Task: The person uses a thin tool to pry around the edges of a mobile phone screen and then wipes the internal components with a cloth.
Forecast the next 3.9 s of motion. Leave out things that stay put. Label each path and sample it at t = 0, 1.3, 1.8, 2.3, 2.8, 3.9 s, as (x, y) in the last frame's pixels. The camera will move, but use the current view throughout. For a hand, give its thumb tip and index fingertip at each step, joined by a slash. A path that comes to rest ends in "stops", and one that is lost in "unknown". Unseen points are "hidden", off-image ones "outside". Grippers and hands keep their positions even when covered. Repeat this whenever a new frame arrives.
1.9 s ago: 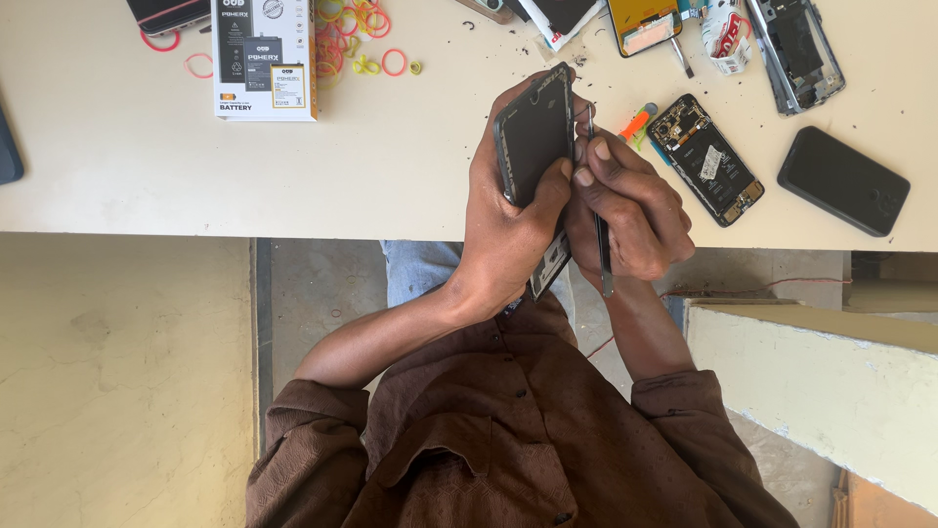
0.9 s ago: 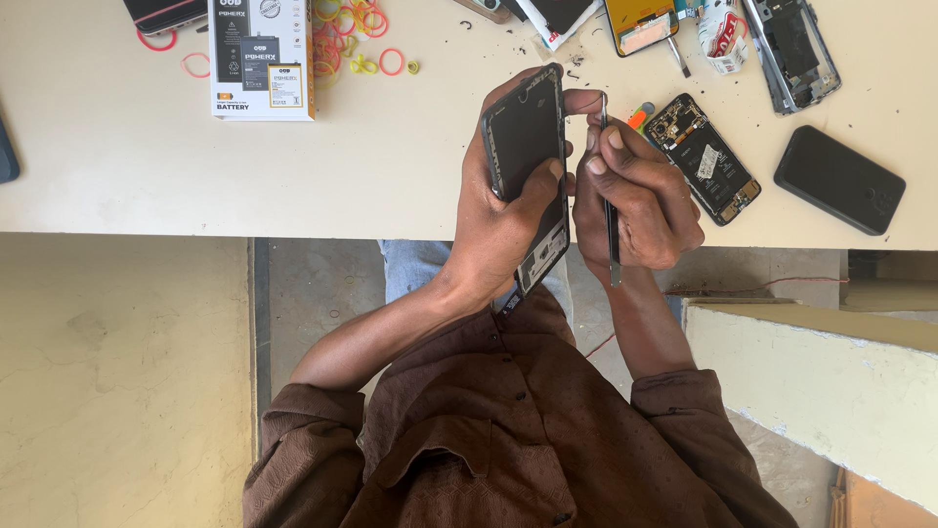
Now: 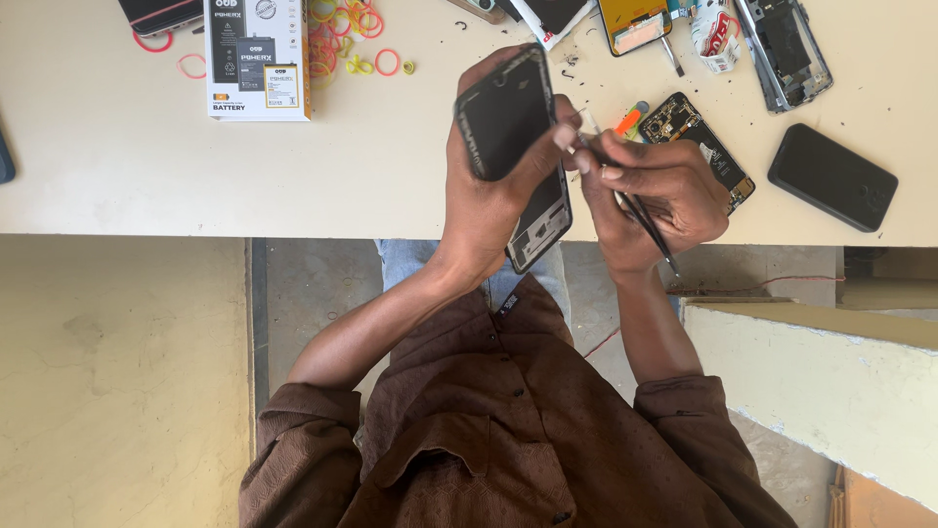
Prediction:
black phone frame without screen: (519, 154) (520, 130) (538, 142) (555, 152) (547, 149) (543, 157)
black metal tweezers: (632, 201) (633, 199) (660, 185) (663, 180) (636, 185) (630, 198)
left hand: (567, 135)/(527, 64) (566, 104)/(531, 38) (571, 130)/(555, 20) (592, 123)/(581, 27) (585, 123)/(567, 33) (576, 126)/(567, 44)
right hand: (588, 153)/(613, 170) (580, 165)/(605, 180) (600, 138)/(618, 142) (623, 126)/(645, 130) (595, 136)/(617, 153) (585, 150)/(614, 170)

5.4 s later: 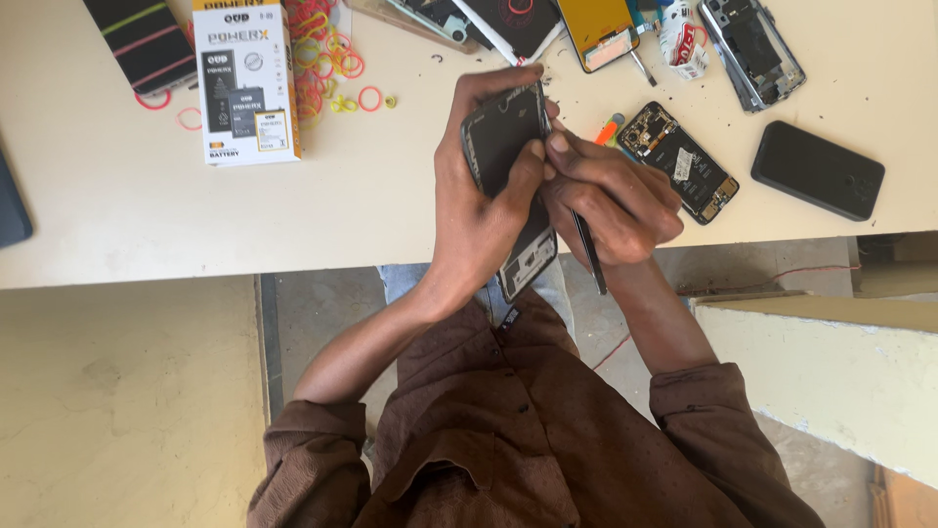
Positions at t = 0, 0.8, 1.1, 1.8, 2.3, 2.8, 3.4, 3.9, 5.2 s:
black metal tweezers: (575, 210) (583, 203) (584, 206) (581, 205) (606, 196) (592, 203) (573, 215) (562, 210) (625, 205)
left hand: (525, 146)/(526, 87) (533, 151)/(530, 84) (534, 157)/(528, 82) (537, 161)/(527, 79) (528, 160)/(517, 78) (532, 160)/(516, 89) (518, 163)/(517, 91) (518, 164)/(521, 93) (547, 155)/(522, 108)
right hand: (540, 163)/(553, 172) (552, 152)/(557, 165) (553, 152)/(558, 165) (555, 149)/(559, 166) (568, 144)/(579, 158) (550, 157)/(568, 167) (537, 160)/(544, 174) (539, 160)/(547, 180) (578, 170)/(610, 167)

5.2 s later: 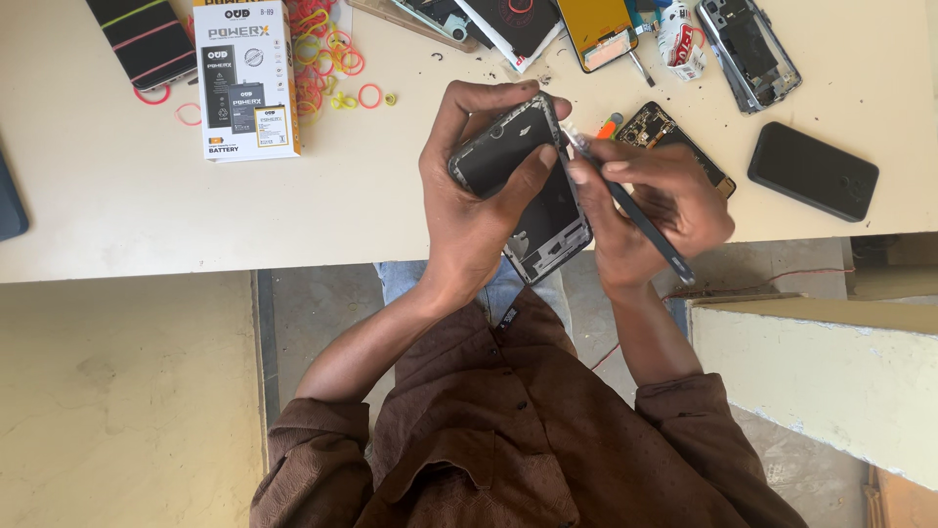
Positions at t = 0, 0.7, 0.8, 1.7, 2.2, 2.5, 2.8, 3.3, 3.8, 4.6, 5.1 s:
black phone frame without screen: (526, 186) (528, 192) (531, 194) (523, 192) (524, 201) (522, 196) (518, 197) (528, 204) (528, 210) (525, 209) (531, 235)
black metal tweezers: (627, 204) (629, 200) (631, 201) (598, 215) (600, 220) (595, 211) (584, 211) (602, 218) (601, 220) (590, 219) (691, 165)
left hand: (550, 153)/(527, 105) (561, 154)/(542, 95) (564, 154)/(545, 104) (553, 148)/(543, 101) (554, 149)/(550, 103) (543, 144)/(540, 105) (541, 145)/(540, 106) (549, 156)/(549, 107) (547, 163)/(545, 112) (542, 163)/(541, 112) (551, 185)/(550, 135)
right hand: (580, 169)/(613, 166) (577, 183)/(603, 151) (580, 182)/(603, 147) (566, 167)/(571, 169) (560, 163)/(564, 172) (551, 157)/(559, 164) (550, 160)/(552, 167) (562, 168)/(560, 176) (558, 172)/(556, 177) (552, 170)/(549, 177) (638, 115)/(643, 120)

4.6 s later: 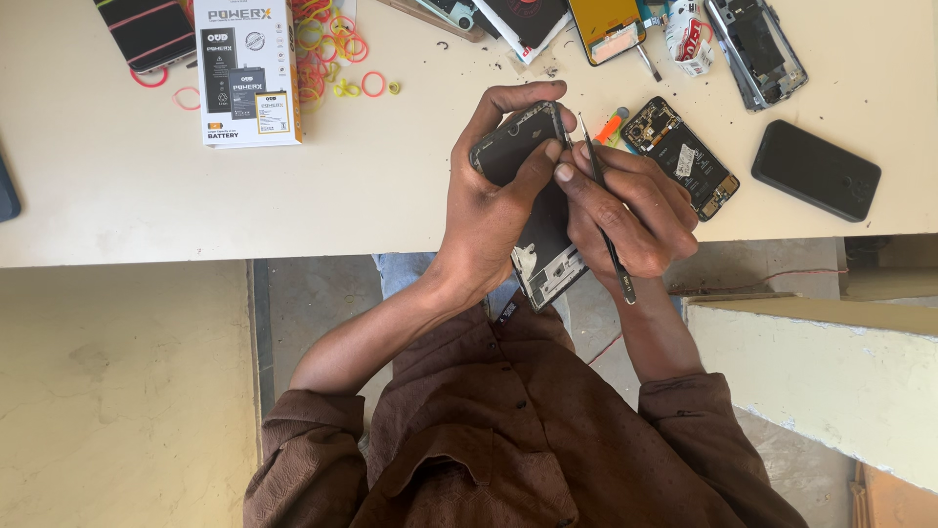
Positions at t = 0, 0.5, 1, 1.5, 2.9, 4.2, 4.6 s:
black phone frame without screen: (536, 201) (542, 228) (532, 211) stops
black metal tweezers: (604, 213) (711, 160) (634, 217) (598, 231) (590, 217) (601, 208) (613, 203)
left hand: (556, 153)/(557, 100) (565, 177)/(566, 125) (553, 162)/(548, 116) (542, 163)/(549, 115) (549, 153)/(551, 112) (543, 152)/(546, 105) (541, 159)/(532, 90)
right hand: (566, 161)/(563, 168) (658, 106)/(664, 112) (578, 167)/(595, 168) (561, 169)/(560, 175) (559, 158)/(558, 163) (566, 152)/(566, 156) (575, 145)/(579, 153)

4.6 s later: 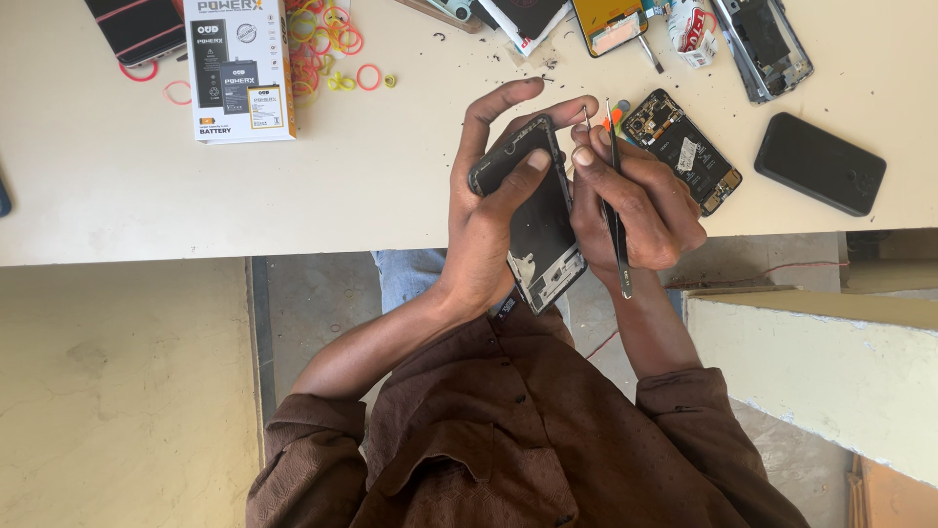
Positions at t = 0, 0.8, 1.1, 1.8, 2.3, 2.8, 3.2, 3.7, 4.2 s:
black phone frame without screen: (532, 210) (527, 222) (522, 214) (527, 194) (524, 198) (520, 195) (530, 202) stops
black metal tweezers: (616, 202) (632, 189) (672, 185) (666, 195) (612, 210) (592, 210) (596, 215) (596, 213) (608, 212)
left hand: (543, 158)/(534, 87) (545, 187)/(529, 50) (549, 152)/(542, 75) (544, 149)/(536, 81) (552, 148)/(549, 104) (543, 144)/(544, 110) (554, 150)/(557, 121) (556, 157)/(560, 118) (554, 153)/(561, 112)
right hand: (578, 143)/(581, 151) (601, 122)/(607, 129) (615, 135)/(635, 137) (614, 148)/(632, 148) (571, 165)/(584, 166) (553, 160)/(558, 165) (560, 164)/(561, 177) (560, 162)/(566, 172) (572, 156)/(580, 168)

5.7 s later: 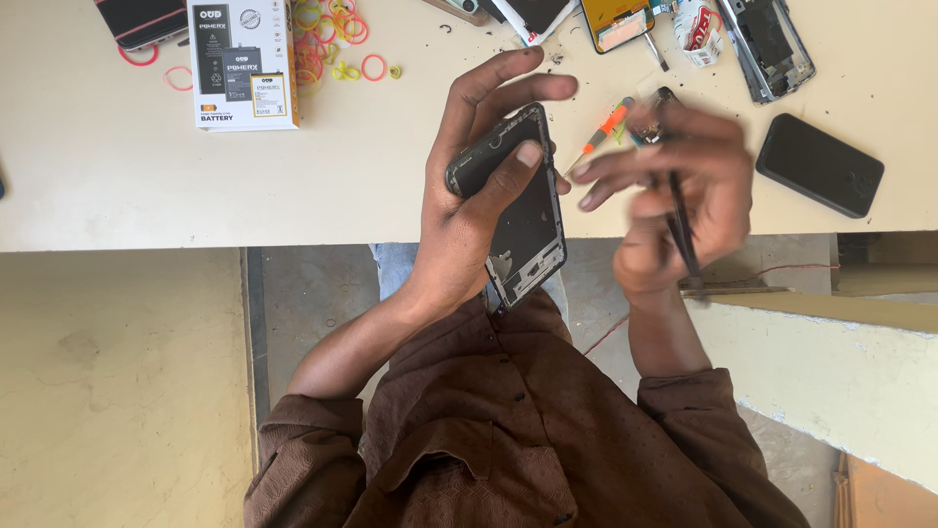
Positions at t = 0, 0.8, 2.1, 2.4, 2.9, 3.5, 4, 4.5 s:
black phone frame without screen: (513, 205) (525, 170) (518, 196) (511, 196) (511, 205) (516, 214) stops
black metal tweezers: (676, 205) (645, 155) (640, 144) (647, 151) (673, 160) (660, 191) (643, 210) (673, 195)
left hand: (539, 149)/(523, 74) (532, 166)/(553, 98) (532, 158)/(565, 110) (532, 152)/(564, 98) (529, 145)/(558, 81) (536, 151)/(561, 101) (554, 150)/(564, 134) (563, 149)/(572, 140)
right hand: (653, 184)/(646, 131) (563, 122)/(566, 108) (562, 135)/(584, 118) (575, 144)/(589, 132) (698, 173)/(640, 95) (608, 147)/(635, 147) (590, 176)/(624, 184) (605, 164)/(630, 163)

